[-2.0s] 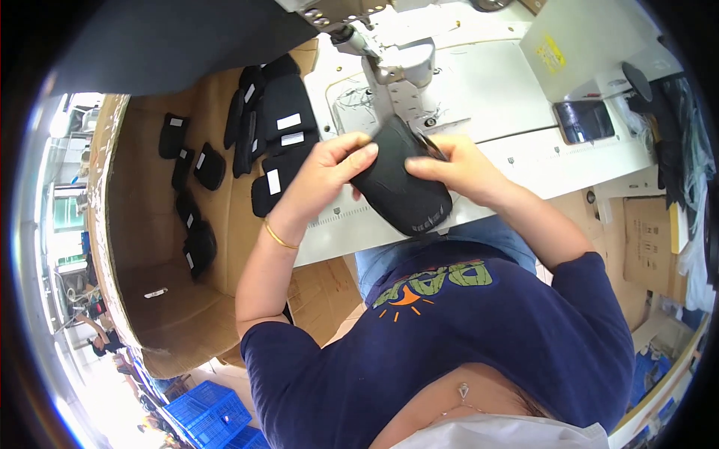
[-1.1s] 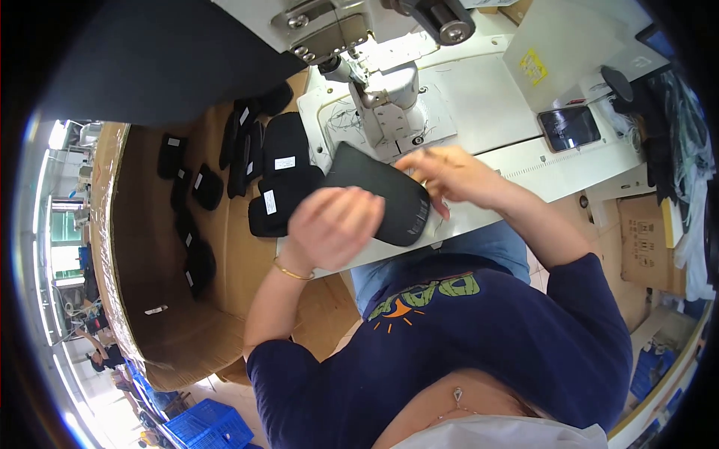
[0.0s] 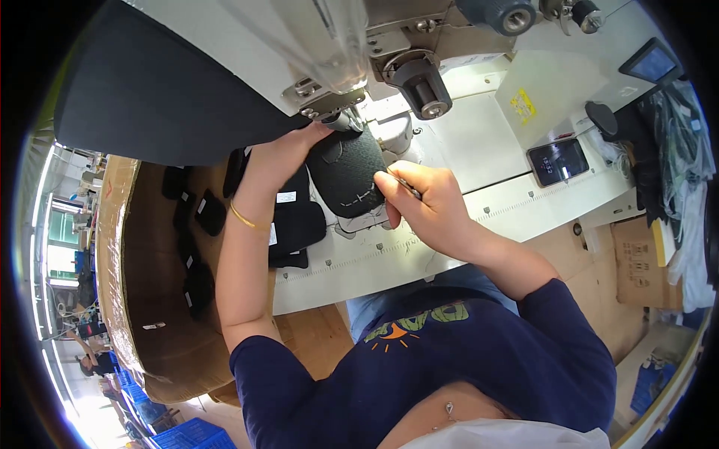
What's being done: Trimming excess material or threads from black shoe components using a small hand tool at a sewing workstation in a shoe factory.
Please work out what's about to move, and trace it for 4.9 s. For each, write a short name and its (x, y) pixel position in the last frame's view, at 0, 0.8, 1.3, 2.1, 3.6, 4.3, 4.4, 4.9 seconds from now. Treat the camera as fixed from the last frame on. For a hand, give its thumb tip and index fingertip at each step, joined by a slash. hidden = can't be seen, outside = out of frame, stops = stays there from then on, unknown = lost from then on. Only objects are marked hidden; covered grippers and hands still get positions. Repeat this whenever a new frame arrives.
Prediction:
metal thread snips: (407, 186) (392, 155) (403, 143) (417, 136) (397, 183) (397, 255) (434, 212) (404, 194)
black padded shoe tongue: (346, 168) (345, 150) (313, 151) (346, 166) (339, 219) (360, 218) (378, 193) (373, 217)
left hand: (327, 121)/(327, 112) (330, 158)/(343, 134) (354, 172)/(358, 147) (371, 192)/(368, 175) (325, 199)/(330, 176) (329, 171)/(350, 176) (322, 171)/(351, 184) (340, 203)/(349, 191)
right hand: (380, 182)/(394, 205) (369, 153)/(373, 177) (375, 147)/(379, 179) (382, 144)/(387, 177) (394, 183)/(397, 180) (393, 246)/(389, 224) (403, 219)/(405, 209) (403, 199)/(396, 196)

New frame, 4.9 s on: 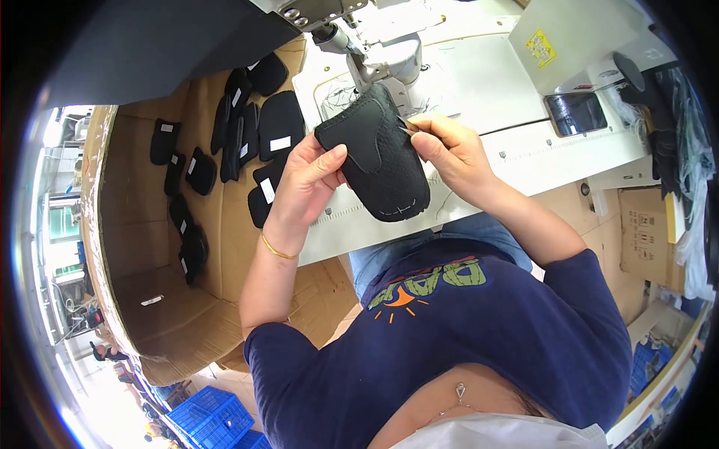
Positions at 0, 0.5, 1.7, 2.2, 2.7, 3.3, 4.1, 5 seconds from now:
metal thread snips: (411, 129) hidden (422, 90) (430, 98) (418, 78) (412, 70) (411, 66) (419, 60)
black padded shoe tongue: (376, 153) (491, 107) hidden hidden hidden hidden hidden hidden
black padded shoe tongue: (281, 125) (282, 121) (344, 104) (346, 90) (339, 86) (313, 78) (329, 84) (323, 70)
left hand: (337, 141)/(347, 128) (308, 142)/(281, 118) (312, 53)/(319, 40) (337, 114)/(332, 88) (337, 100)/(352, 72) (338, 95)/(349, 67) (334, 111)/(338, 81) (369, 90)/(367, 70)
right hand: (411, 134)/(401, 133) (478, 92)/(483, 94) (387, 88)/(392, 113) (393, 99)/(401, 130) (385, 86)/(389, 112) (377, 77)/(384, 109) (377, 77)/(382, 105) (383, 69)/(393, 108)

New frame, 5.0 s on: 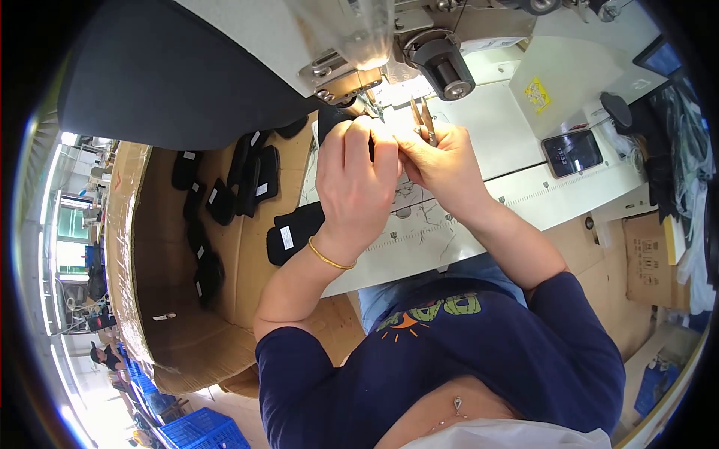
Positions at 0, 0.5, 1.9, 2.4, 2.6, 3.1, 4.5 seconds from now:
metal thread snips: (424, 121) hidden (407, 176) (501, 71) (410, 216) (434, 160) (409, 133)
black padded shoe tongue: (340, 123) (356, 136) (386, 214) (448, 85) hidden hidden hidden
black padded shoe tongue: (299, 228) (299, 228) (299, 228) (312, 222) (349, 197) (357, 163) (360, 139)
left hand: (380, 148)/(379, 131) (353, 147)/(358, 124) (366, 202)/(381, 189) (313, 234)/(300, 200) (329, 213)/(331, 198) (335, 118)/(340, 103) (347, 146)/(360, 125)
right hand: (393, 129)/(401, 165) (410, 155)/(394, 174) (406, 179)/(403, 194) (477, 81)/(494, 92) (406, 190)/(398, 170) (405, 161)/(412, 184) (387, 141)/(390, 171)

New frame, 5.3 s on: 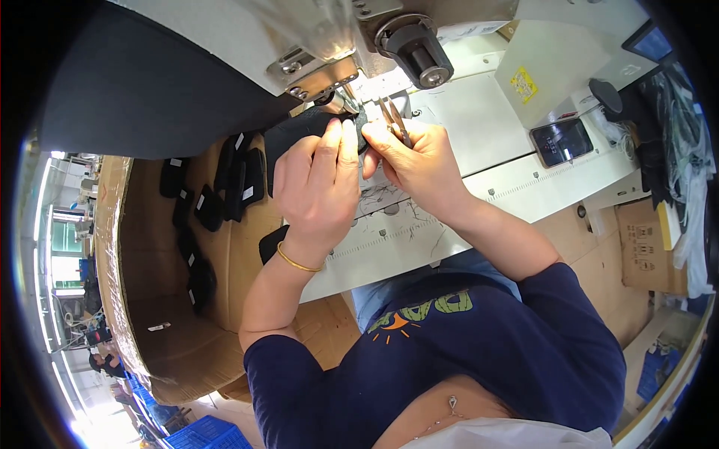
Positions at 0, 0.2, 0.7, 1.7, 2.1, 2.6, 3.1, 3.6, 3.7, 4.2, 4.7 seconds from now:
metal thread snips: (395, 122) (397, 120) (395, 121) (412, 119) (398, 152) (384, 185) (404, 226) (388, 173) (387, 171) (479, 107) (474, 133)
black padded shoe tongue: (309, 135) (309, 134) (332, 143) (339, 123) (318, 140) (359, 220) (355, 205) (367, 207) (367, 210) (458, 142) (453, 161)
left hand: (349, 150)/(349, 128) (364, 144)/(350, 121) (353, 177)/(345, 156) (351, 150)/(352, 129) (320, 153)/(315, 131) (343, 197)/(355, 178) (326, 166)/(353, 169) (341, 191)/(353, 176) (341, 190)/(353, 177) (277, 114)/(254, 120) (260, 115)/(256, 113)
right hand: (369, 130)/(372, 165) (369, 130)/(372, 166) (368, 130)/(372, 164) (388, 126)/(378, 151) (399, 164)/(384, 179) (381, 195)/(396, 176) (387, 225)/(394, 202) (392, 172)/(387, 186) (390, 170)/(388, 184) (458, 133)/(456, 134) (462, 147)/(459, 150)

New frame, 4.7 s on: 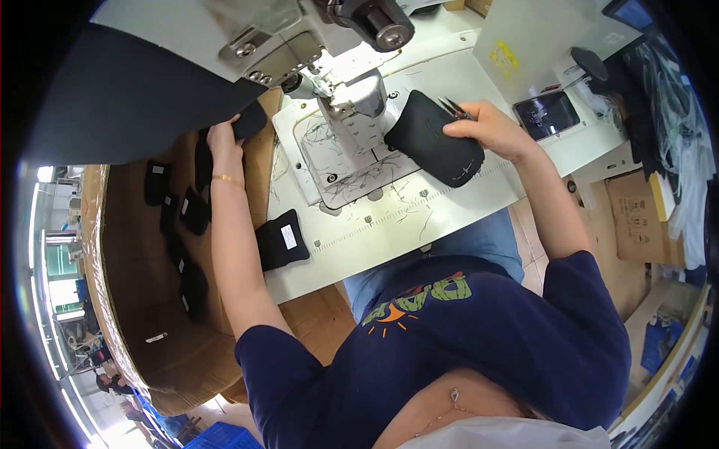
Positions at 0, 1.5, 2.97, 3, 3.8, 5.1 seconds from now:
metal thread snips: (456, 111) (488, 58) (379, 135) (378, 137) (362, 107) (390, 89)
black padded shoe tongue: (435, 139) (451, 72) hidden hidden hidden hidden
black padded shoe tongue: (247, 120) (350, 225) (321, 140) (321, 139) (311, 125) (321, 135)
left hand: (237, 113)/(233, 111) (378, 235)/(374, 180) (291, 92)/(294, 85) (286, 95)/(285, 85) (299, 129)/(313, 103) (352, 163)/(349, 144)
right hand: (444, 126)/(442, 130) (466, 74)/(464, 81) (351, 137)/(367, 165) (351, 139)/(367, 168) (336, 117)/(345, 149) (355, 105)/(367, 138)

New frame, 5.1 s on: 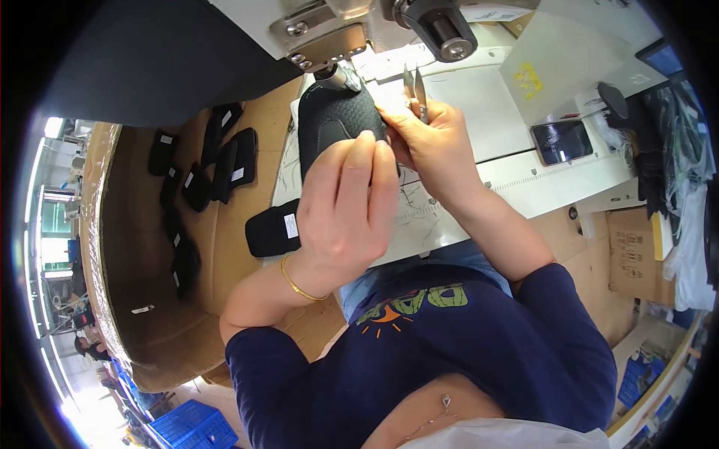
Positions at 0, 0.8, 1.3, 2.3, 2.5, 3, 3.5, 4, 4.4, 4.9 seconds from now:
metal thread snips: (417, 94) (413, 104) (400, 162) (383, 162) (376, 159) (478, 63) (410, 163) (407, 129) (394, 157) (394, 133)
black padded shoe tongue: (340, 129) (336, 109) (337, 180) (370, 195) (363, 198) (437, 93) hidden hidden hidden hidden
black padded shoe tongue: (224, 172) (224, 172) (224, 172) (224, 172) (224, 172) (222, 165) (357, 193) (344, 135) (338, 126) (339, 116)
left hand: (369, 161)/(371, 142) (346, 129)/(349, 107) (314, 159)/(315, 137) (337, 186)/(352, 168) (337, 185)/(354, 168) (224, 175)/(217, 164) (353, 200)/(351, 156) (319, 92)/(331, 83) (301, 89)/(300, 75) (324, 134)/(341, 113)
right hand: (380, 105)/(387, 139) (386, 111)/(372, 130) (389, 161)/(392, 161) (386, 159)/(385, 177) (382, 153)/(384, 174) (462, 79)/(473, 92) (384, 168)/(389, 180) (374, 128)/(387, 143) (368, 150)/(384, 173) (369, 131)/(381, 159)

